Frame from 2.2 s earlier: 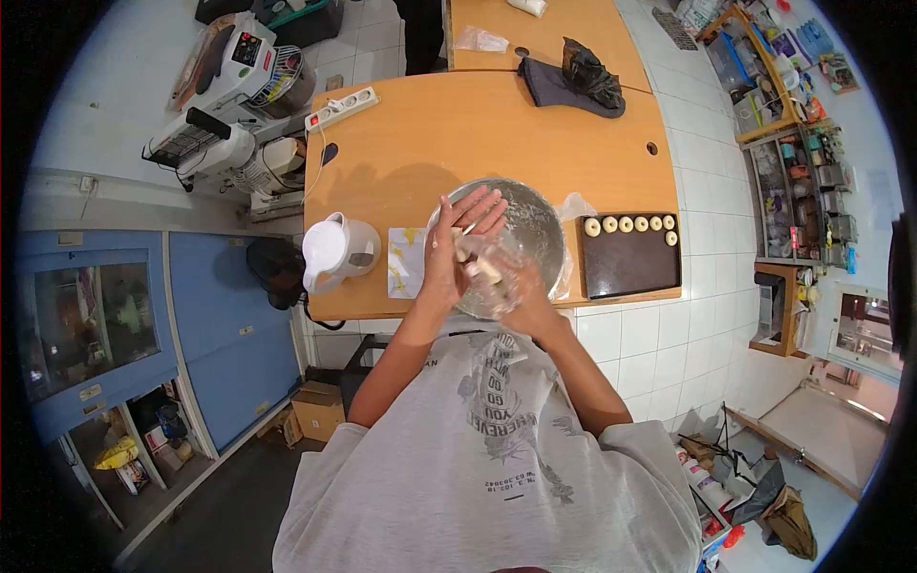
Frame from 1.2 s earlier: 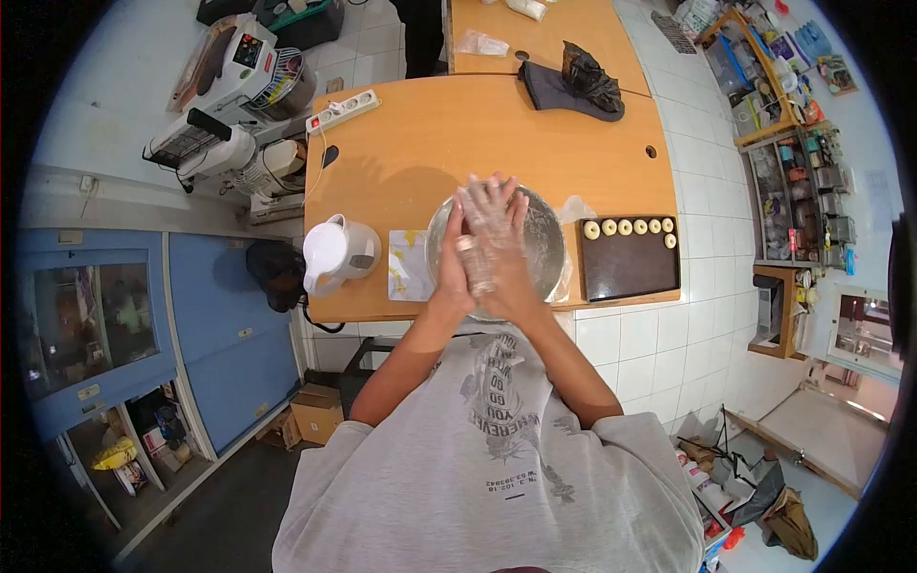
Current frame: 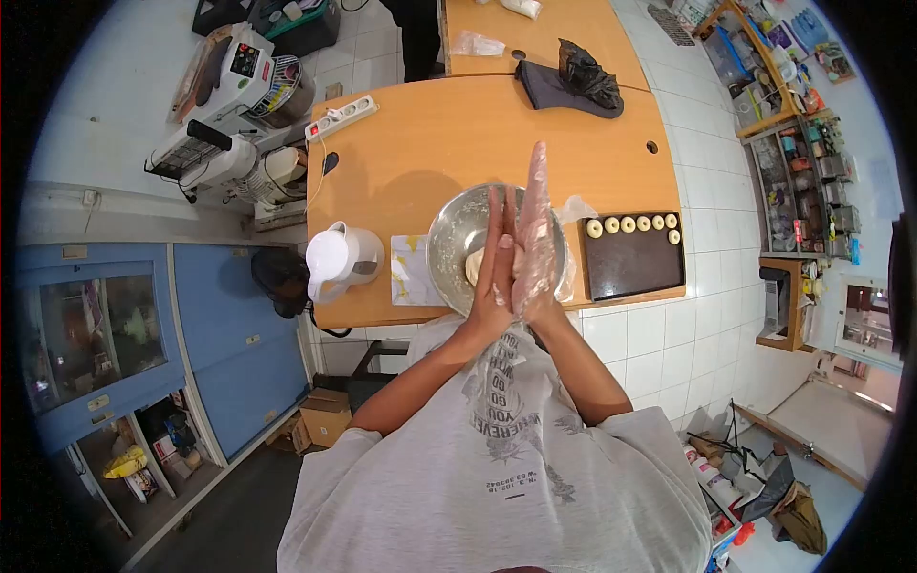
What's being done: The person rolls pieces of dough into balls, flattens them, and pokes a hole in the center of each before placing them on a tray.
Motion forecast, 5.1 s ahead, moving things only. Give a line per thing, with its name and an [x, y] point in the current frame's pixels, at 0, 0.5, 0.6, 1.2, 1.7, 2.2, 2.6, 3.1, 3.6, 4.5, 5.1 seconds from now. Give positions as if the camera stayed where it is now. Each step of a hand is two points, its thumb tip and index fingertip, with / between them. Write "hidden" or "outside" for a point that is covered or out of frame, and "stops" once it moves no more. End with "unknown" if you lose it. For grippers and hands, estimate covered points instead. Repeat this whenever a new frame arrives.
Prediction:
small piece of pale dough: hidden hidden hidden [500, 264] [500, 274] [505, 278] [516, 284] hidden hidden [523, 294] hidden
left hand: [509, 230]/[497, 182] [473, 209]/[477, 166] [502, 240]/[507, 193] [458, 212]/[494, 163] [469, 223]/[497, 163] [462, 205]/[500, 155] [481, 213]/[494, 154] [471, 206]/[485, 156] [491, 252]/[507, 142] [465, 271]/[475, 160] [448, 229]/[464, 139]
right hand: [517, 217]/[524, 162] [489, 261]/[490, 191] [525, 244]/[530, 167] [504, 240]/[515, 179] [511, 252]/[516, 186] [513, 277]/[513, 198] [515, 264]/[520, 198] [504, 310]/[504, 227] [514, 309]/[517, 217] [538, 295]/[534, 206] [502, 322]/[494, 236]

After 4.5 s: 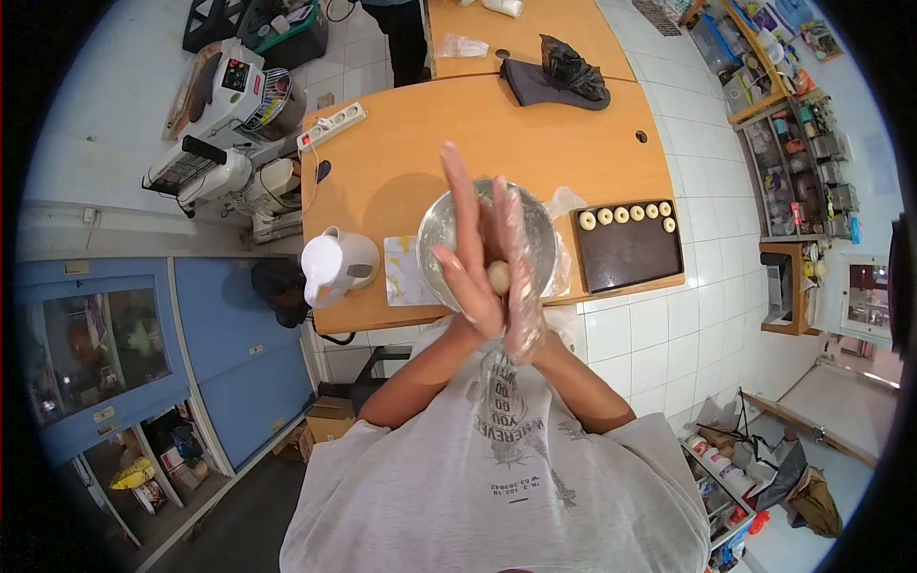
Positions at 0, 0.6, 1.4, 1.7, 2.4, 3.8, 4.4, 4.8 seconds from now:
left hand: [434, 253]/[445, 150] [418, 215]/[435, 132] [439, 219]/[472, 188] [480, 246]/[495, 218] [435, 211]/[461, 177] [434, 212]/[468, 175] [454, 265]/[488, 188] [471, 249]/[500, 192]
right hand: [514, 277]/[509, 191] [480, 306]/[469, 223] [483, 250]/[487, 205] unknown

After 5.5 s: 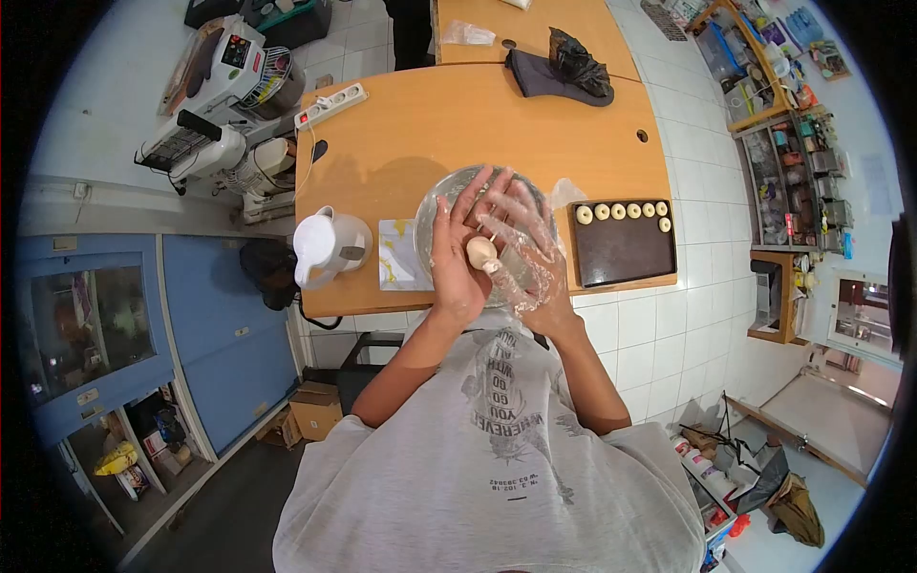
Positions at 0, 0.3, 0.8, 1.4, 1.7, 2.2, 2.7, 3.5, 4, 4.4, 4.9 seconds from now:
small piece of pale dough: [481, 252] [490, 249] [487, 271] [485, 256] [472, 249] [478, 250] [492, 237] [495, 239] [493, 242] [489, 248] [501, 231]
left hand: [436, 195]/[490, 168] [430, 195]/[491, 167] [439, 194]/[518, 178] [416, 194]/[501, 171] [399, 195]/[470, 170] [418, 192]/[471, 183] [476, 236]/[480, 221] [479, 251]/[477, 230] [467, 238]/[471, 225] [478, 242]/[488, 216] [484, 238]/[479, 216]
right hand: [490, 256]/[486, 213] [490, 266]/[489, 232] [546, 225]/[534, 154] [529, 175]/[507, 130] [484, 256]/[474, 227] [488, 257]/[489, 231] [510, 232]/[510, 214] [503, 254]/[508, 228] [511, 246]/[513, 223] [508, 242]/[509, 229] [503, 248]/[517, 218]

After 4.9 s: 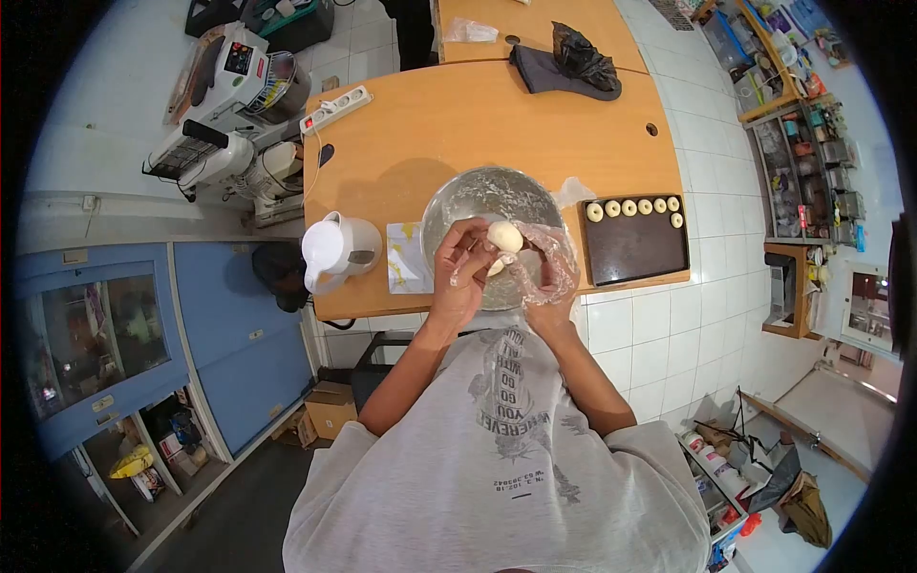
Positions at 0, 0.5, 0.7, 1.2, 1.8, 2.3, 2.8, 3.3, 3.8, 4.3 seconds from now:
left hand: [488, 245]/[482, 223] [475, 243]/[479, 229] [475, 246]/[478, 225] [486, 247]/[481, 226] [496, 250]/[494, 245] [488, 251]/[487, 233] [513, 261]/[512, 238] [505, 264]/[506, 248] [495, 251]/[485, 233] [479, 238]/[472, 227]

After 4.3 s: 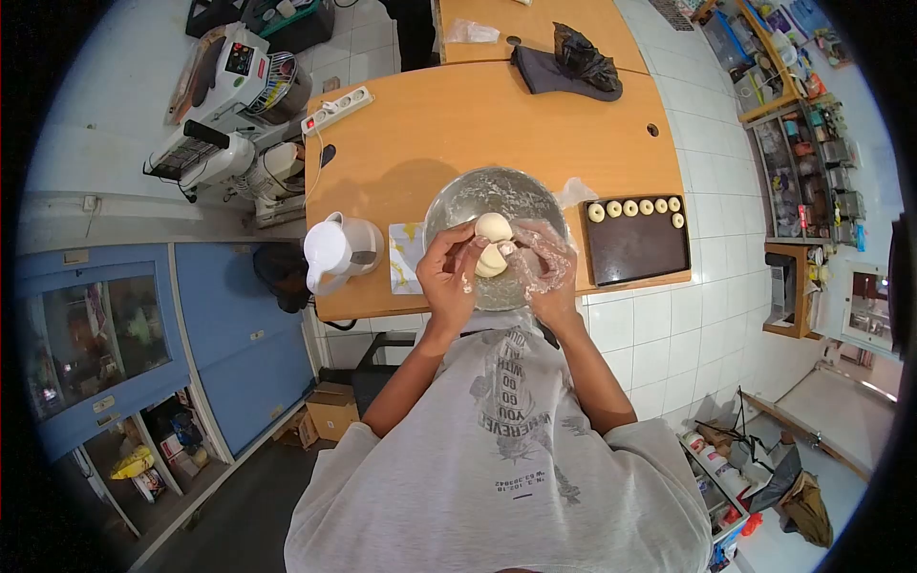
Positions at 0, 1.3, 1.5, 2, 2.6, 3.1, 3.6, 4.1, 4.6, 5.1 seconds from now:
small piece of pale dough: [493, 228] [499, 263] [500, 269] [506, 264] [512, 258] [489, 240] [514, 233] [510, 241] [508, 249] [505, 241]
left hand: [483, 238]/[475, 228] [421, 216]/[498, 176] [428, 207]/[509, 173] [439, 195]/[511, 161] [450, 194]/[523, 175] [425, 192]/[485, 175] [501, 243]/[501, 216] [503, 252]/[487, 215] [500, 261]/[490, 226] [483, 247]/[479, 229]
right hand: [505, 249]/[507, 227] [502, 183]/[502, 146] [509, 174]/[514, 143] [511, 171]/[524, 140] [538, 162]/[535, 145] [501, 248]/[497, 216] [529, 228]/[533, 210] [508, 264]/[516, 233] [521, 264]/[526, 236] [524, 252]/[525, 226]

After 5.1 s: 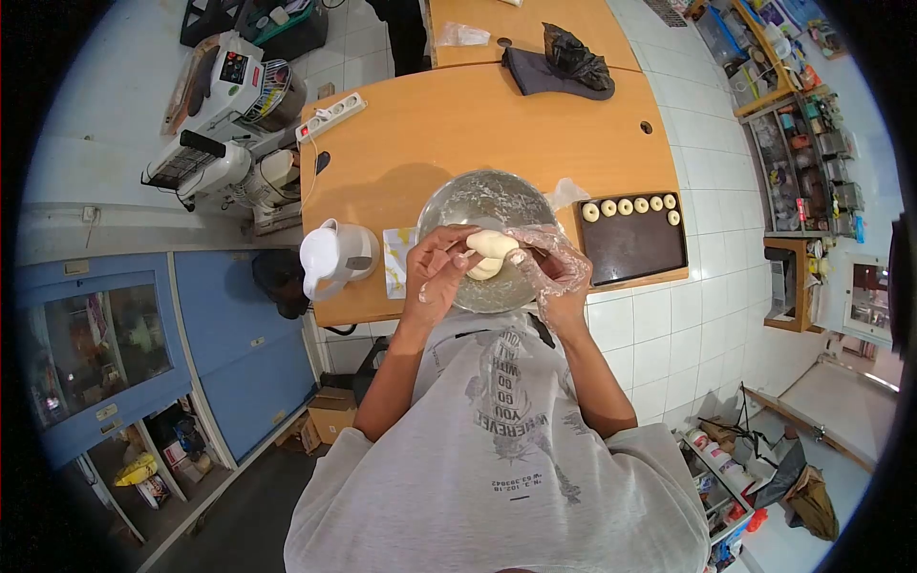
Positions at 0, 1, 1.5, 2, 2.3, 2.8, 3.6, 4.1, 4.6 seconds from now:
left hand: [470, 250]/[466, 232] [478, 250]/[477, 225] [499, 260]/[496, 219] [491, 249]/[492, 214] [492, 260]/[487, 230] [486, 242]/[493, 218] [483, 255]/[496, 239] [491, 254]/[504, 238] [473, 246]/[495, 240]
right hand: [511, 255]/[511, 229] [510, 253]/[521, 221] [512, 247]/[513, 217] [520, 246]/[533, 215] [517, 269]/[507, 243] [515, 265]/[516, 229] [525, 268]/[521, 236] [521, 268]/[511, 248] [525, 273]/[517, 248]

